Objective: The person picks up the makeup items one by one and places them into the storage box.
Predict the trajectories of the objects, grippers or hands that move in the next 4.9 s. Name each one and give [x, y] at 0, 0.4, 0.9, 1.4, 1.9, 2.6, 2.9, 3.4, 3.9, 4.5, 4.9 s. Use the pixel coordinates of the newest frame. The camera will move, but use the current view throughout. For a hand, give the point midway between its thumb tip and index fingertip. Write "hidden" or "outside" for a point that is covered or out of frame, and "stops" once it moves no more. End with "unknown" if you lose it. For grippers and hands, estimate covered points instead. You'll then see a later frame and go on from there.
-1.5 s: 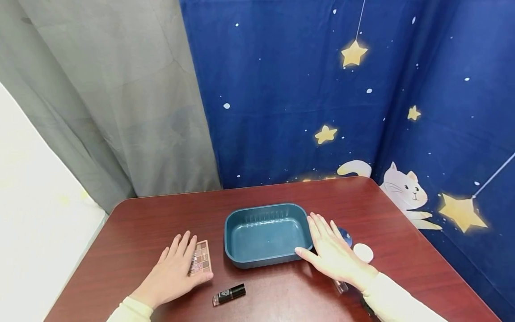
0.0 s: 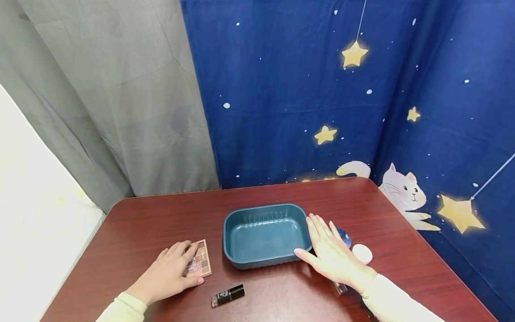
eyeshadow palette: [195, 259] [195, 259] [197, 254] [200, 249] [201, 243] [206, 234] [208, 230] [215, 226] [223, 223] [232, 220] [238, 219]
left hand: [195, 261] [196, 261] [197, 256] [200, 251] [201, 245] unknown

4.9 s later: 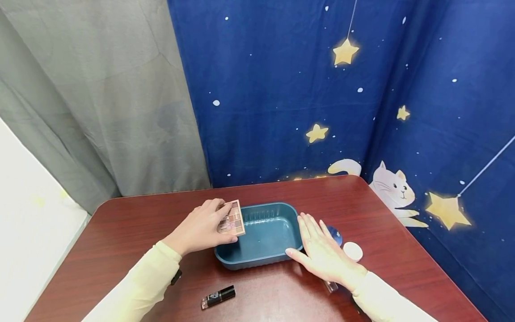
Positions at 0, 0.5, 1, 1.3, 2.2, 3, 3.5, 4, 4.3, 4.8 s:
eyeshadow palette: [229, 219] [235, 221] [242, 223] [242, 224] [246, 230] [247, 234] [247, 236] stops
left hand: [230, 221] [238, 223] [243, 225] [244, 226] [248, 232] [248, 236] [249, 239] stops

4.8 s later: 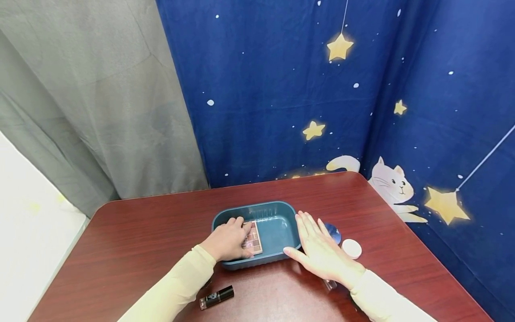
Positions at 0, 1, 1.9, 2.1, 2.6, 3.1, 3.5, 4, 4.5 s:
left hand: [248, 240] [249, 240] [247, 231] [246, 230] [246, 236] [244, 242] [242, 248] [239, 254] [234, 260]

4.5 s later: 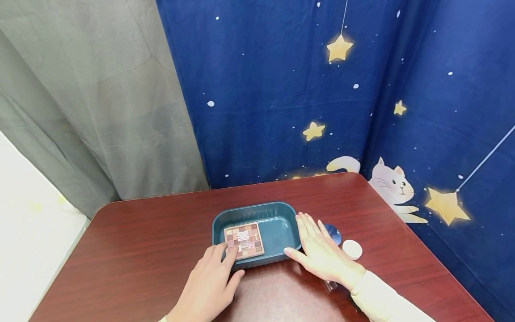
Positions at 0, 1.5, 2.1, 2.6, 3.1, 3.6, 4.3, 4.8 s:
black lipstick tube: [219, 297] [219, 297] [225, 294] [224, 295] [224, 293] [220, 289] [214, 282] [212, 273]
left hand: [235, 261] [221, 290] [221, 298] [219, 299] [218, 299] [213, 295] [208, 287] [206, 280]

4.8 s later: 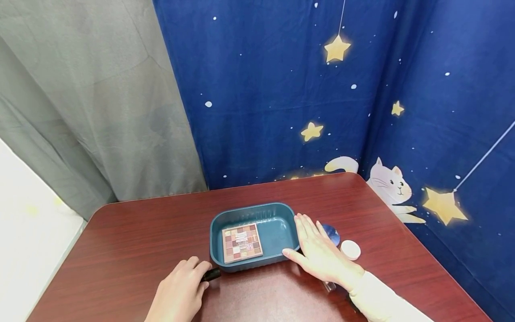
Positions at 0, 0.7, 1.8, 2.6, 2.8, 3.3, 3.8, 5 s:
black lipstick tube: [210, 276] [215, 263] [229, 248] [237, 246] [238, 246] [239, 247] [240, 250] [241, 255]
left hand: [204, 282] [210, 266] [223, 251] [232, 249] [233, 249] [233, 251] [234, 254] [235, 258]

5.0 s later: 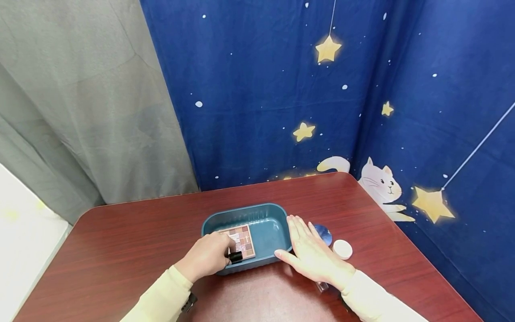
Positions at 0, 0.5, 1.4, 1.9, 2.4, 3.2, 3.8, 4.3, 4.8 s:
left hand: [227, 260] [226, 261] [226, 262] [229, 263] [231, 258] [233, 250] [234, 247] [225, 243] [219, 244]

